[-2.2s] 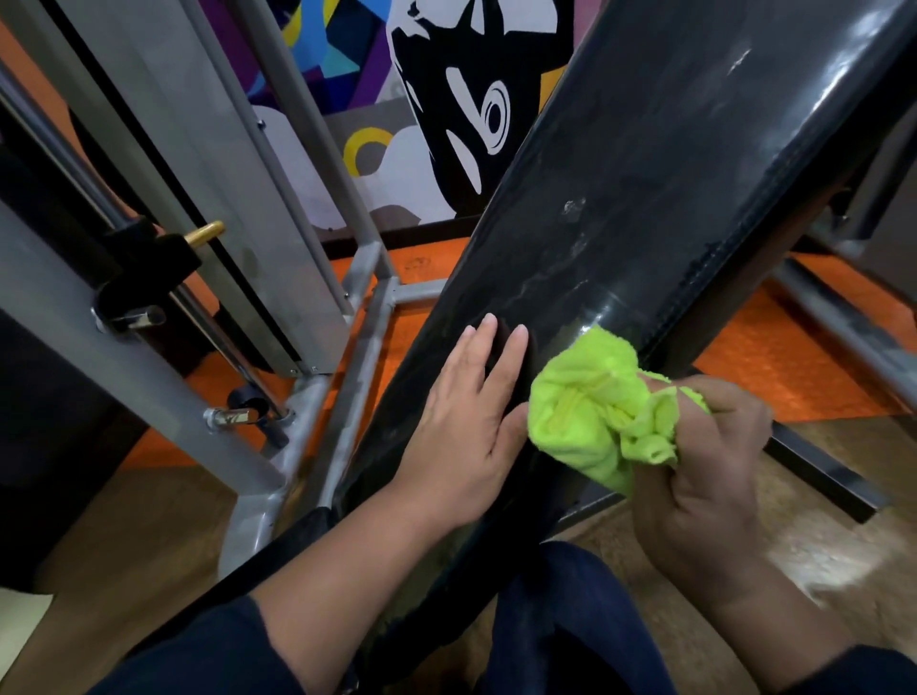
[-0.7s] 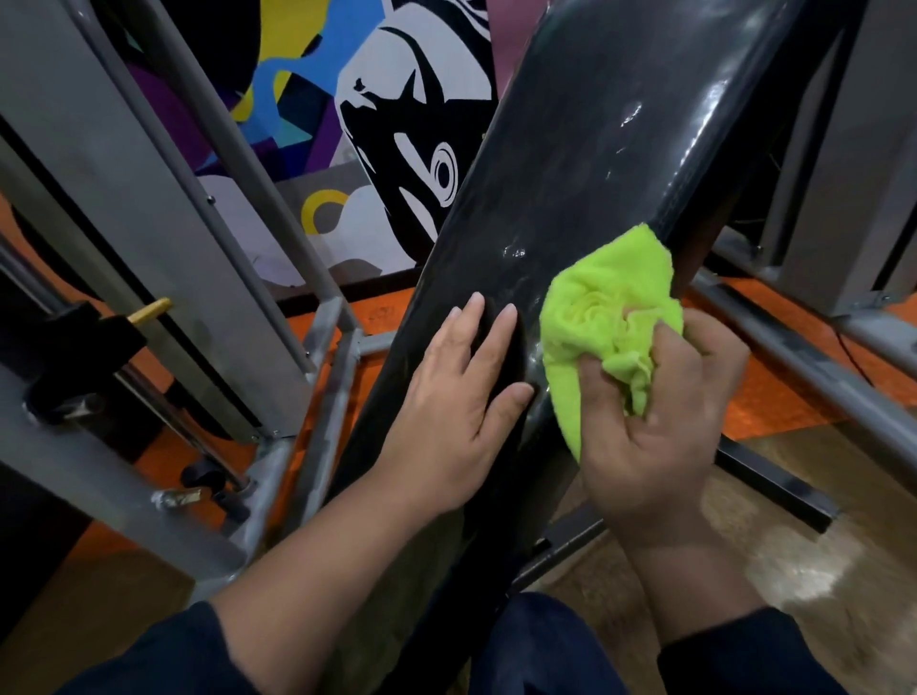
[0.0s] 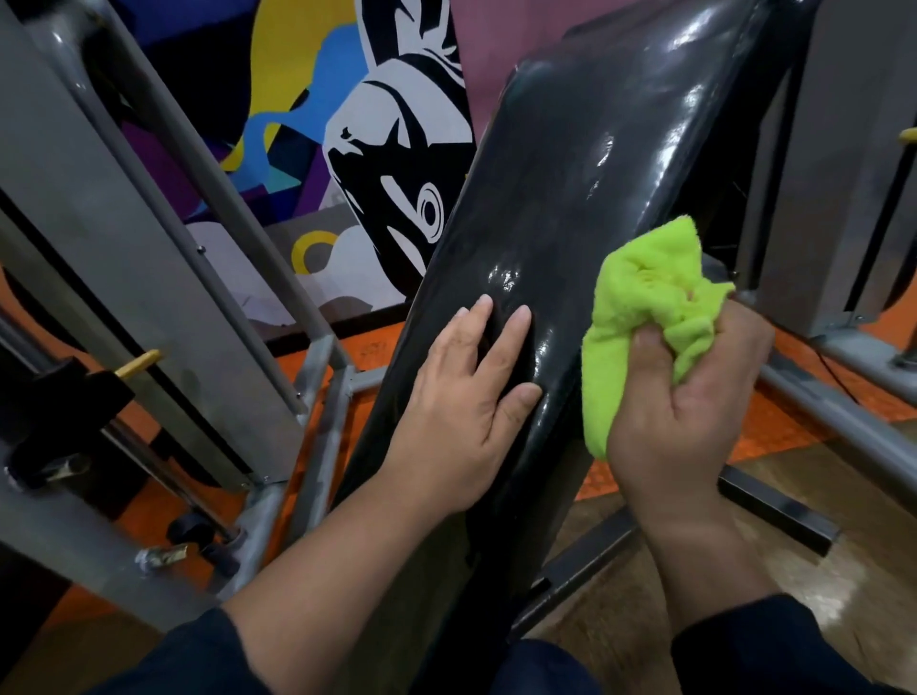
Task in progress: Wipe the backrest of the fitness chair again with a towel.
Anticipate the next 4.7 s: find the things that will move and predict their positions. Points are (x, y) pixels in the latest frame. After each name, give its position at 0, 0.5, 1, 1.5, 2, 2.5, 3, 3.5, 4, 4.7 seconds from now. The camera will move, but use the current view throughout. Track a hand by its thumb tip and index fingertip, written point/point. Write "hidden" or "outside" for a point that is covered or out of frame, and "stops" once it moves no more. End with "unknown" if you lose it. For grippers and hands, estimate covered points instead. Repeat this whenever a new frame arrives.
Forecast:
neon green towel: (648, 305) (672, 243) (702, 193) (739, 126) (766, 55) outside outside outside outside (632, 19)
left hand: (530, 380)/(519, 309) (538, 348)/(529, 273) (556, 310)/(542, 231) (579, 266)/(563, 183) (572, 231)/(558, 151) (575, 221)/(560, 141) (578, 218)/(562, 135) (584, 224)/(573, 138) (566, 217)/(569, 144) (556, 229)/(564, 138)
right hand: (651, 328)/(673, 309) (686, 262)/(699, 248) (719, 208)/(732, 191) (757, 139)/(772, 122) (797, 40)/(812, 38) outside outside outside outside (589, 10)/(601, 6)

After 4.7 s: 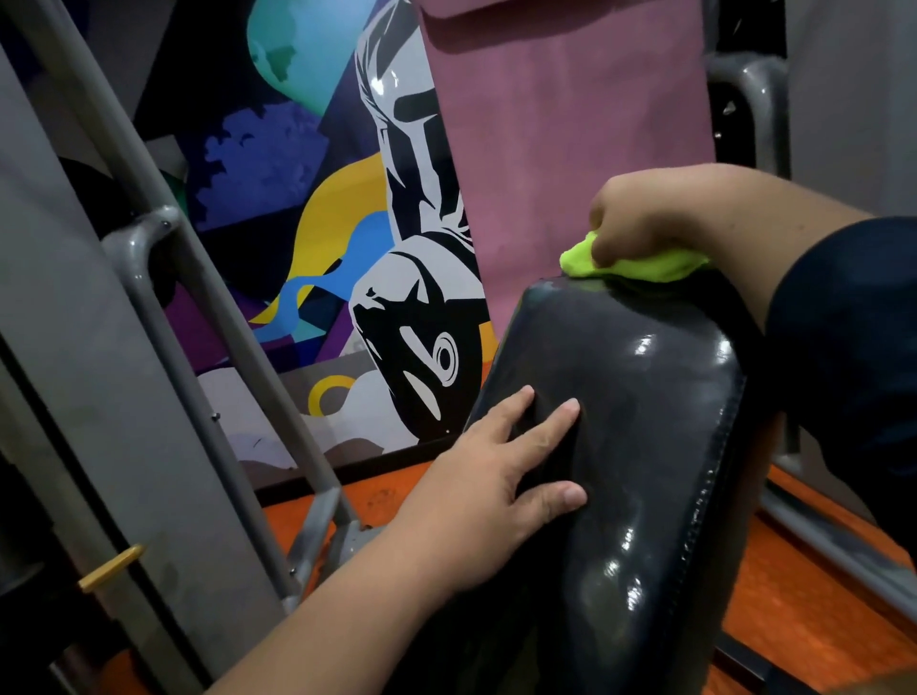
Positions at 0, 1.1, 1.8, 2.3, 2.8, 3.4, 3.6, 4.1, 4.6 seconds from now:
neon green towel: (638, 265) (579, 284) (533, 311) (505, 334) (489, 375) (478, 404) (473, 413) (459, 440) (445, 468)
left hand: (587, 491)/(587, 394) (560, 480)/(558, 386) (558, 484)/(554, 398) (554, 483)/(548, 401) (530, 504)/(523, 430) (515, 518)/(509, 445) (516, 520)/(511, 447) (504, 533)/(499, 456) (490, 563)/(485, 485)
right hand: (596, 259)/(606, 252) (519, 271)/(554, 264) (499, 315)/(507, 295) (496, 312)/(501, 298) (479, 356)/(482, 338) (466, 392)/(476, 381) (461, 401)/(470, 390) (439, 430)/(451, 424) (423, 463)/(431, 460)

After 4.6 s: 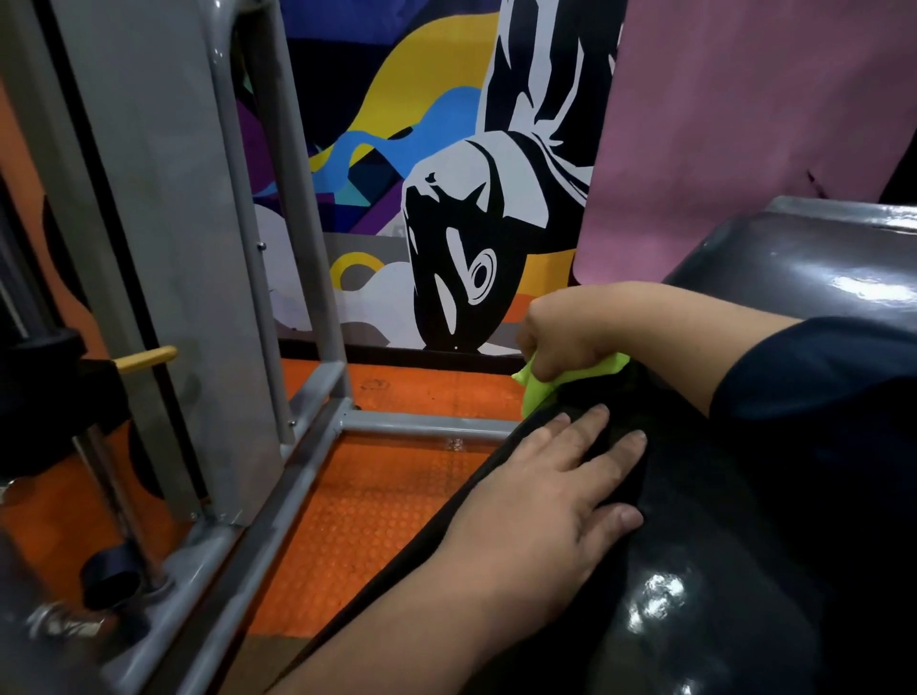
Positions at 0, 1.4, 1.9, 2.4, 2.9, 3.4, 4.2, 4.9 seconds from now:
neon green towel: (552, 383) (483, 453) (463, 475) (442, 500) (406, 534) (386, 556) (319, 610) (281, 646)
left hand: (641, 502)/(645, 418) (564, 610)/(564, 507) (545, 630)/(548, 528) (524, 658)/(527, 552) outside/(498, 587) outside/(482, 607) outside/(440, 654) outside
right hand: (532, 370)/(534, 369) (457, 443)/(457, 439) (439, 463)/(443, 459) (414, 489)/(414, 477) (390, 517)/(393, 517) (371, 537)/(369, 531) (322, 590)/(321, 574) (282, 625)/(286, 606)

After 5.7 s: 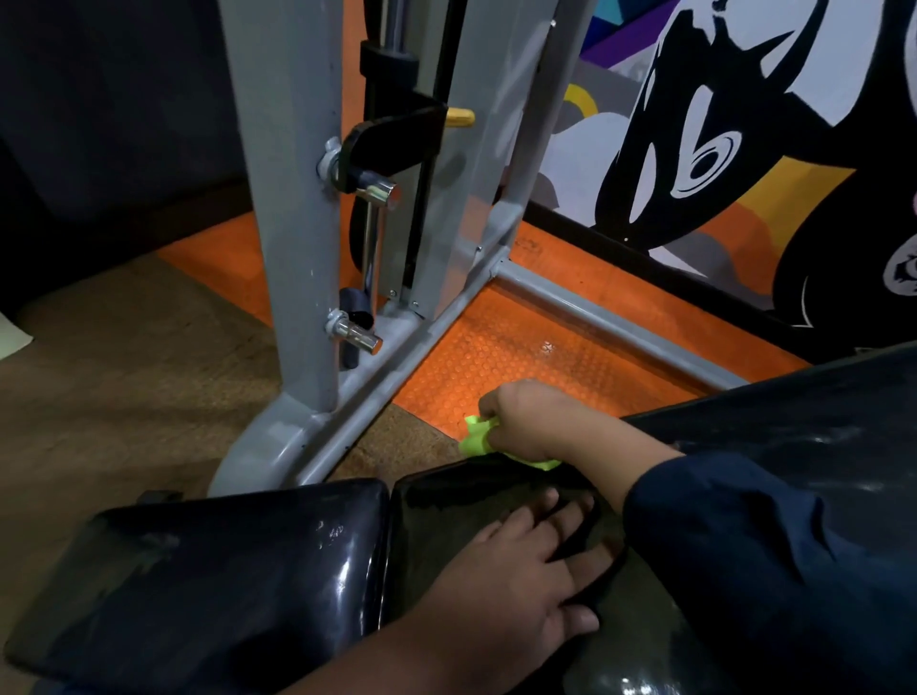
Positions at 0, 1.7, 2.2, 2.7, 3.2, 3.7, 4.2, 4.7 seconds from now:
neon green towel: (484, 441) (387, 469) outside hidden hidden hidden hidden outside
left hand: (593, 620)/(621, 540) (454, 552)/(453, 535) outside/(556, 59) unknown
right hand: (486, 429)/(486, 415) (404, 452)/(400, 445) (542, 35)/(533, 53) unknown

